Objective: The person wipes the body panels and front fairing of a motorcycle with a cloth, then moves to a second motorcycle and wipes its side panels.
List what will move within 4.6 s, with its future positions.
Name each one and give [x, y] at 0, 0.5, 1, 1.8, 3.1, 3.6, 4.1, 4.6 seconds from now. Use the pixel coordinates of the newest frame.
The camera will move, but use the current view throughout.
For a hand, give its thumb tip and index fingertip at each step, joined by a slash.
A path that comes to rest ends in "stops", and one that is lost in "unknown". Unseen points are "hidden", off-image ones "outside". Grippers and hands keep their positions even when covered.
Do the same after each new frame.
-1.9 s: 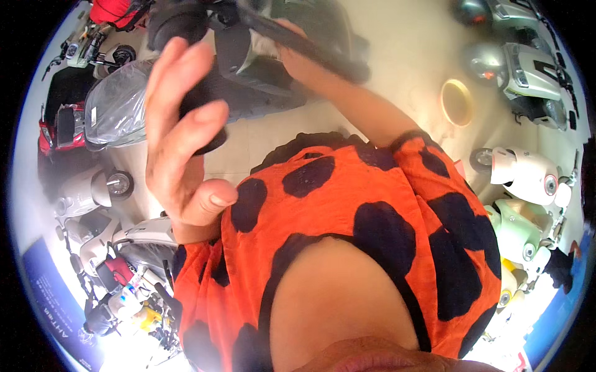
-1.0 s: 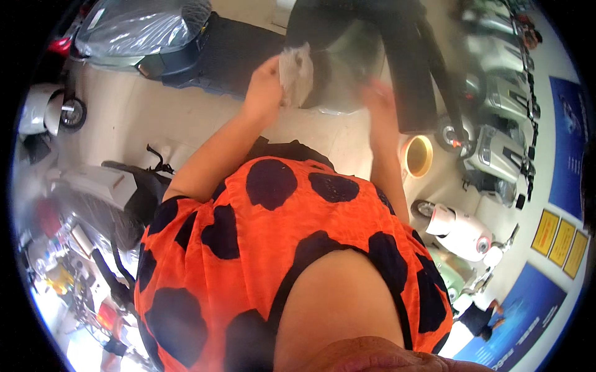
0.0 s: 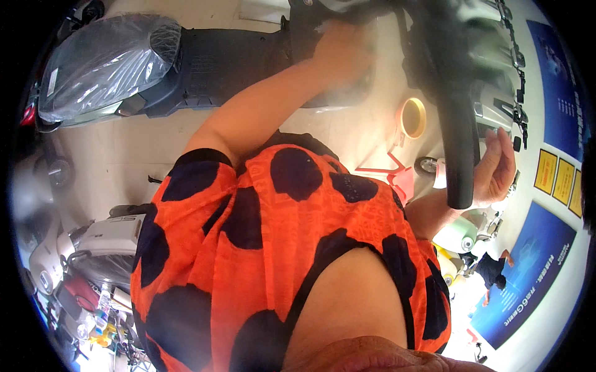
small off-white cloth: [359, 33] [332, 44] [318, 32] [308, 37] hidden [325, 91] [376, 137] [341, 136]
left hand: [370, 55]/[365, 25] [331, 76]/[329, 46] [306, 58]/[308, 38] [301, 56]/[301, 29] [302, 70]/[313, 53] [322, 99]/[325, 84] [362, 141]/[364, 132] [365, 73]/[375, 67]
right hand: [501, 144]/[503, 134] [485, 135]/[487, 128] [477, 132]/[484, 127] [484, 132]/[489, 127] [490, 158]/[503, 160] [416, 142]/[414, 135] [384, 152]/[371, 142] [336, 137]/[338, 131]

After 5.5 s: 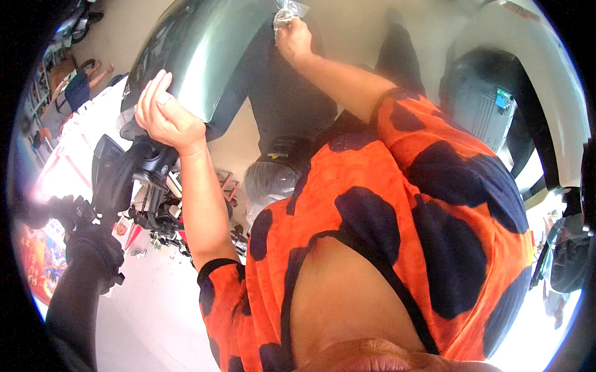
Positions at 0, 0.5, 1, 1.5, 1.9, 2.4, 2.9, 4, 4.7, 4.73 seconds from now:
small off-white cloth: [285, 19] [285, 20] [237, 92] [212, 143] [234, 77] [293, 13] [296, 19] [317, 55] outside outside
left hand: [163, 93]/[169, 74] [164, 97]/[170, 79] [163, 95]/[170, 77] [163, 95]/[171, 77] [162, 100]/[167, 81] [165, 105]/[164, 91] [161, 110]/[163, 98] [187, 125]/[154, 119] [166, 119]/[179, 106] [167, 118]/[179, 105]
right hand: [282, 32]/[281, 27] [282, 27]/[283, 27] [247, 103]/[239, 93] [230, 144]/[223, 140] [248, 90]/[240, 78] [291, 21]/[291, 18] [295, 23]/[298, 24] [321, 44]/[320, 47] outside outside

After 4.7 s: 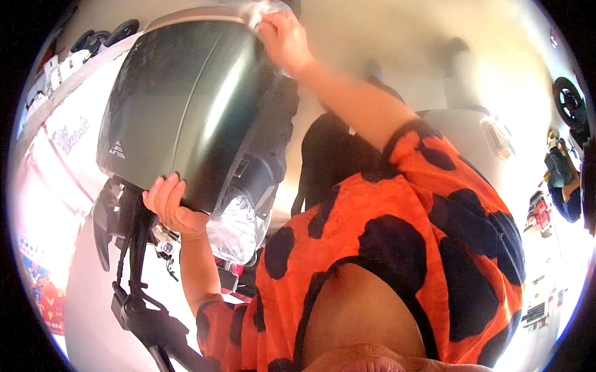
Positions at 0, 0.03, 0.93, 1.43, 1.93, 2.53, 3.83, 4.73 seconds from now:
small off-white cloth: [261, 13] [262, 12] [157, 59] [175, 40] hidden hidden [193, 16] [302, 18]
left hand: [178, 209]/[181, 185] [179, 208]/[181, 185] [186, 201]/[191, 177] [139, 162]/[117, 166] [128, 144]/[112, 160] [129, 144]/[114, 160] stops
right hand: [262, 29]/[261, 25] [253, 38]/[252, 36] [175, 67]/[169, 64] [190, 37]/[185, 36] [174, 22]/[170, 25] [154, 24]/[155, 28] [167, 29]/[173, 23] [288, 23]/[293, 16]

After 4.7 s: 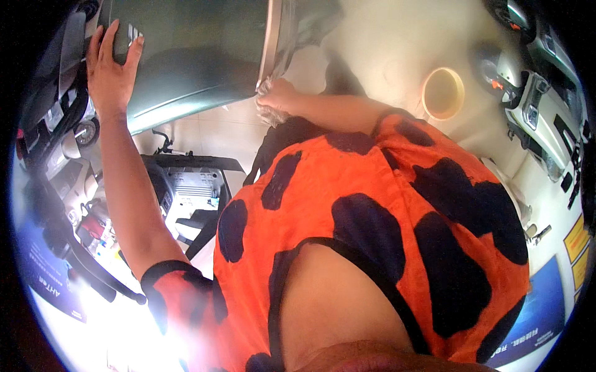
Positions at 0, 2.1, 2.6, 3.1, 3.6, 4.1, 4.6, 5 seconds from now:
small off-white cloth: [269, 105] hidden hidden [106, 7] outside outside outside outside
left hand: [139, 37]/[116, 20] [137, 42]/[115, 25] [132, 48]/[98, 45] [134, 50]/[102, 49] [133, 52]/[101, 50] [136, 56]/[103, 47] [139, 57]/[107, 46] [145, 60]/[108, 50]
right hand: [264, 99]/[271, 95] outside outside outside/[120, 7] outside/[135, 6] outside outside outside

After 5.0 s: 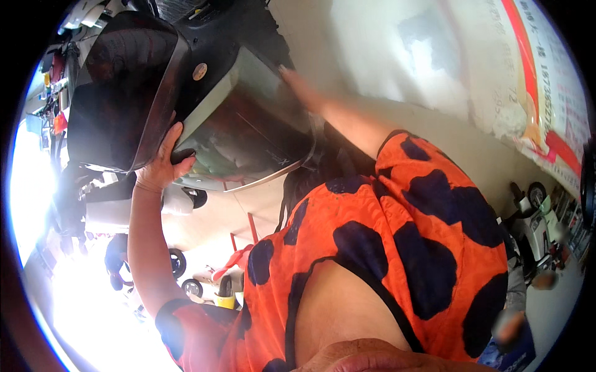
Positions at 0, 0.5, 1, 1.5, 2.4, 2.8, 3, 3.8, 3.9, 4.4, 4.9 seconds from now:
small off-white cloth: [282, 69] [282, 66] [292, 81] [231, 33] [198, 85] [212, 58] [210, 77] [312, 150] [310, 159] hidden hidden
left hand: [190, 155]/[179, 121] [191, 164]/[177, 129] [189, 164]/[174, 131] [191, 166]/[178, 133] [199, 161]/[183, 126] [199, 155]/[183, 119] [197, 154]/[180, 120] [194, 143]/[179, 120] [195, 142]/[180, 119] [180, 148]/[166, 127] [173, 198]/[169, 188]
right hand: [283, 67]/[269, 78] [280, 65]/[275, 62] [293, 82]/[286, 82] [244, 49]/[231, 37] [217, 86]/[215, 80] [222, 73]/[230, 69] [228, 73]/[222, 68] [314, 138]/[310, 140] [314, 149]/[310, 150] [247, 121]/[247, 110] [187, 137]/[184, 120]

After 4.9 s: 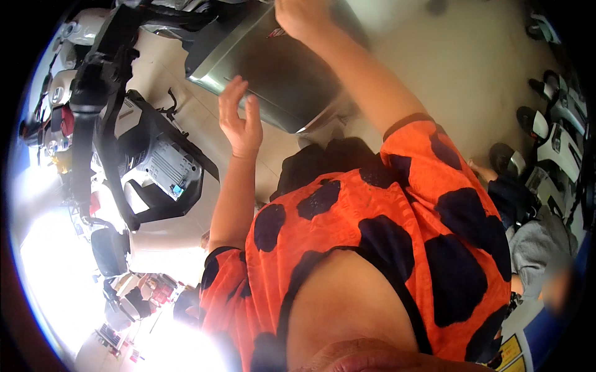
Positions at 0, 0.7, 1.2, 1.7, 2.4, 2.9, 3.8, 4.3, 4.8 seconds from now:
small off-white cloth: hidden [186, 79] [178, 90] [171, 98] [169, 89] [179, 50] [220, 31] [207, 41] [190, 50]
left hand: [253, 94]/[247, 83] [226, 104]/[195, 80] [196, 110]/[198, 96] [160, 106]/[167, 100] [162, 98]/[159, 73] [174, 56]/[181, 42] [211, 73]/[225, 34] [206, 83]/[220, 52] [184, 53]/[195, 49]
right hand: [274, 2]/outside [198, 74]/[193, 69] [185, 89]/[186, 82] [186, 86]/[192, 79] [173, 98]/[173, 82] [195, 104]/[203, 91] [214, 131]/[221, 123] [212, 120]/[219, 113] [238, 117]/[247, 110]

